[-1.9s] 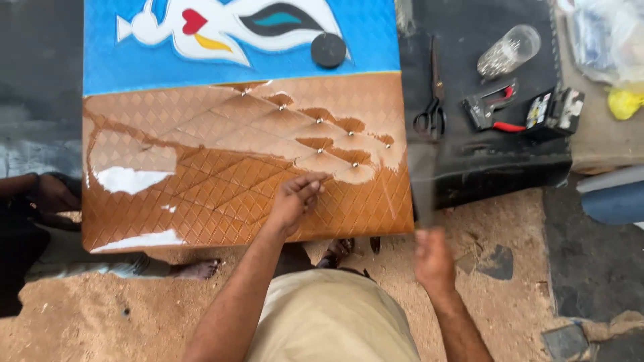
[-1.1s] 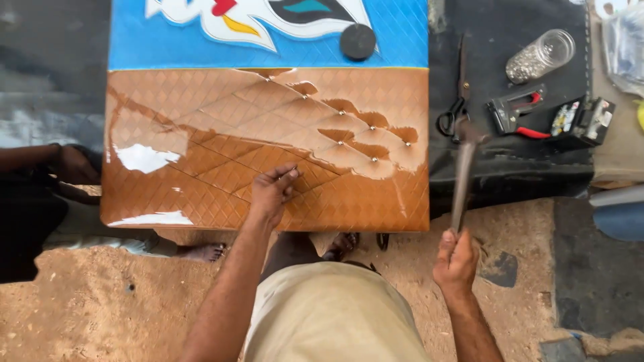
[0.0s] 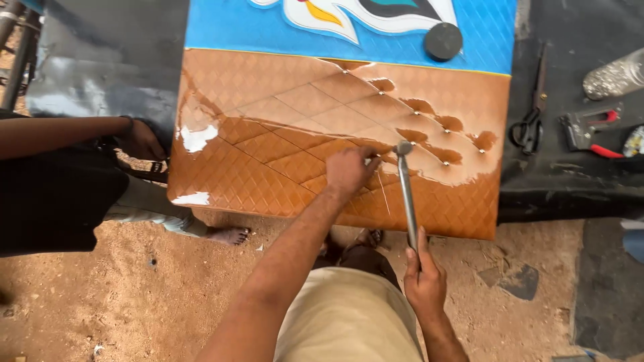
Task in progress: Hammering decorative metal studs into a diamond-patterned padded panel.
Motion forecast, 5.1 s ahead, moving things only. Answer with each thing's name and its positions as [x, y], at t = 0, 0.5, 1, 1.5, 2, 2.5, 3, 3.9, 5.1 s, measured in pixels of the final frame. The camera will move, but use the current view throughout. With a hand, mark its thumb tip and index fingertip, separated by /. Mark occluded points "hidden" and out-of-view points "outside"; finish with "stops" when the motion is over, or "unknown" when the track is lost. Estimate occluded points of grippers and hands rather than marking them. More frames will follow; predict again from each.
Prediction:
metal hammer: [408, 196] [406, 196] [390, 198] [411, 200] [408, 188] [452, 217] [458, 231] [434, 213] [456, 214]
left hand: [379, 158]/[375, 153] [378, 159]/[368, 142] [336, 171]/[341, 167] [332, 174]/[337, 175] [330, 164]/[332, 171] [399, 169]/[394, 167] [416, 165]/[408, 167] [418, 176]/[412, 169] [346, 187]/[352, 183]
right hand: [407, 249]/[420, 226] [404, 248]/[406, 231] [401, 247]/[400, 260] [410, 252]/[404, 259] [407, 241]/[405, 253] [444, 267]/[428, 282] [452, 282]/[435, 296] [421, 262]/[439, 241] [435, 263]/[430, 269]

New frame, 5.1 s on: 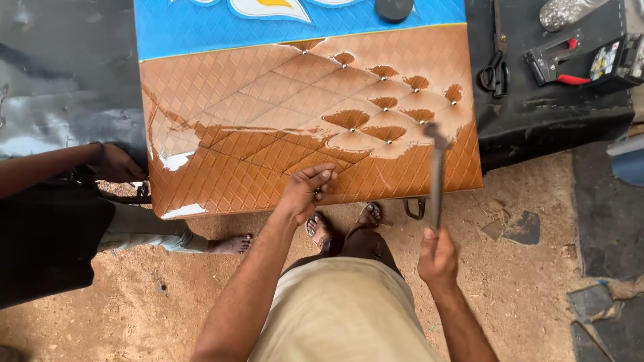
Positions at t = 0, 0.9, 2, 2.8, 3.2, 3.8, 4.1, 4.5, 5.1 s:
metal hammer: [438, 181] [404, 193] [395, 202] [410, 202] [386, 197] [372, 199] [369, 219] [361, 222] [356, 223]
small silver stud: hidden [362, 163] [352, 170] stops
left hand: [326, 172]/[332, 168] [361, 163]/[359, 160] [322, 176]/[323, 163] [303, 181]/[307, 177] [309, 183]/[311, 176] [320, 185]/[319, 181] [326, 190]/[320, 185] [328, 192]/[317, 183] [289, 198]/[290, 187]
right hand: [425, 231]/[422, 239] [417, 245]/[413, 258] [410, 254]/[404, 251] [409, 250]/[411, 256] [403, 243]/[407, 256] [395, 253]/[391, 256] [384, 267]/[386, 243] [381, 265]/[381, 246] [383, 262]/[389, 267]

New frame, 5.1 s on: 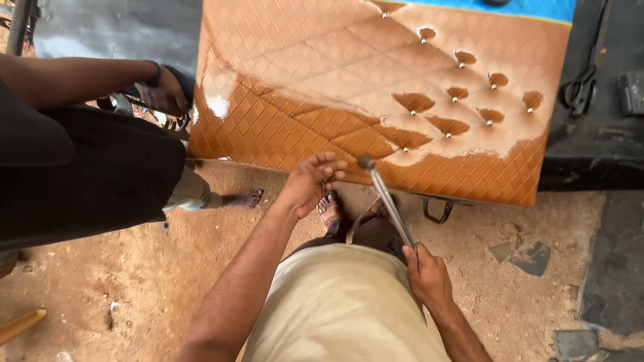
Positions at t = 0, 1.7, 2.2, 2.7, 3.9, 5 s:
metal hammer: [388, 204] [451, 215] hidden hidden [430, 192] [378, 172]
left hand: [328, 164]/[331, 153] [486, 90]/[486, 86] outside [514, 115]/[521, 113] [346, 135]/[343, 133] [353, 136]/[344, 130]
right hand: [410, 249]/[412, 255] [455, 263]/[448, 274] unknown

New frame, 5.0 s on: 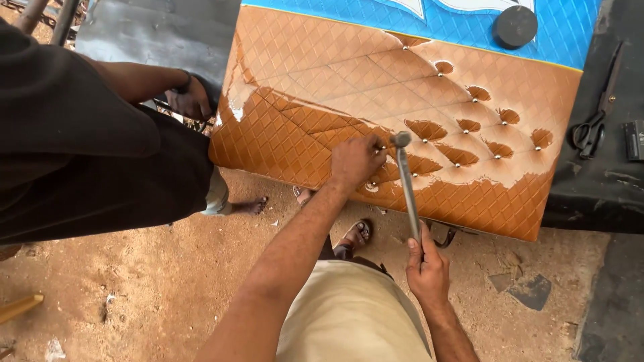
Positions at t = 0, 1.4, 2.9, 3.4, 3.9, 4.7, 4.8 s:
metal hammer: [409, 189] [409, 172] [346, 168] [365, 163] [346, 164] [345, 172] [367, 167]
left hand: [386, 154]/[376, 148] [314, 157]/[319, 152] [320, 141]/[313, 138] [308, 141]/[297, 126] [277, 141]/[283, 144] [298, 148]/[298, 145] [323, 151]/[320, 149]
right hand: [408, 241]/[417, 221] [414, 227]/[415, 240] [362, 215]/[367, 187] [374, 216]/[370, 207] [363, 214]/[367, 220] [371, 209]/[376, 222] [382, 216]/[386, 231]

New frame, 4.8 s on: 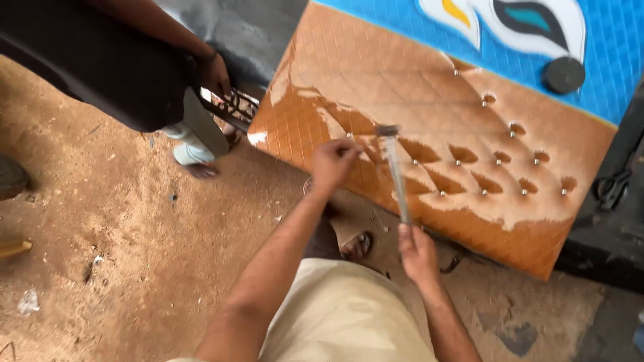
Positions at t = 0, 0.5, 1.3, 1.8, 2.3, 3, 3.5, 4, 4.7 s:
metal hammer: [396, 178] [437, 221] [401, 209] [428, 211] [395, 202] [397, 204] [462, 214] [498, 217] [458, 188]
left hand: [359, 152]/[357, 149] [380, 160]/[377, 160] [381, 171]/[375, 165] [344, 170]/[344, 159] [335, 159]/[341, 160] [346, 150]/[355, 157] [406, 133]/[410, 130] [445, 134]/[446, 132] [445, 141]/[442, 136]
right hand: [401, 228]/[401, 244] [439, 271]/[428, 287] [405, 260]/[416, 237] [412, 263]/[406, 266] [405, 251]/[408, 262] [405, 249]/[408, 263] [448, 265]/[438, 281] [476, 264]/[460, 278] [447, 232]/[465, 214]

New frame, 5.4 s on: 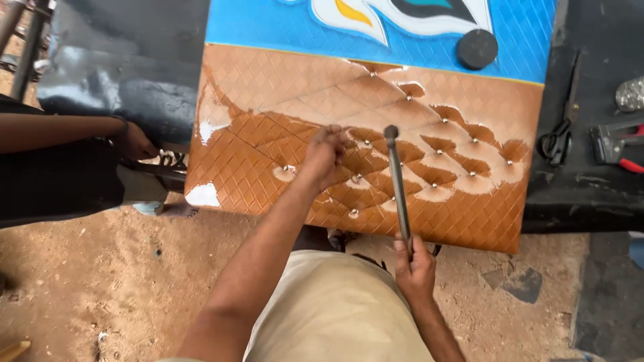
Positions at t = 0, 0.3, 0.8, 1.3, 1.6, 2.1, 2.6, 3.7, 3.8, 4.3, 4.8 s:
metal hammer: [399, 186] [383, 189] [414, 190] [401, 186] [444, 202] [454, 207] [437, 182] [420, 177] [450, 176] [422, 172] [423, 183]
left hand: [342, 134]/[343, 125] [331, 135]/[336, 130] [331, 124]/[339, 135] [342, 126]/[343, 123] [397, 125]/[396, 120] [408, 129]/[404, 129] [410, 136]/[409, 131] [349, 125]/[356, 126] [347, 122]/[354, 129] [347, 126]/[348, 120] [372, 107]/[369, 106]
right hand: [402, 240]/[399, 240] [398, 231]/[399, 240] [405, 238]/[406, 245] [403, 239]/[402, 253] [433, 255]/[424, 273] [445, 261]/[432, 278] [429, 235]/[447, 214] [424, 230]/[440, 207] [426, 232]/[443, 209] [426, 231]/[439, 207] [425, 233]/[434, 213]

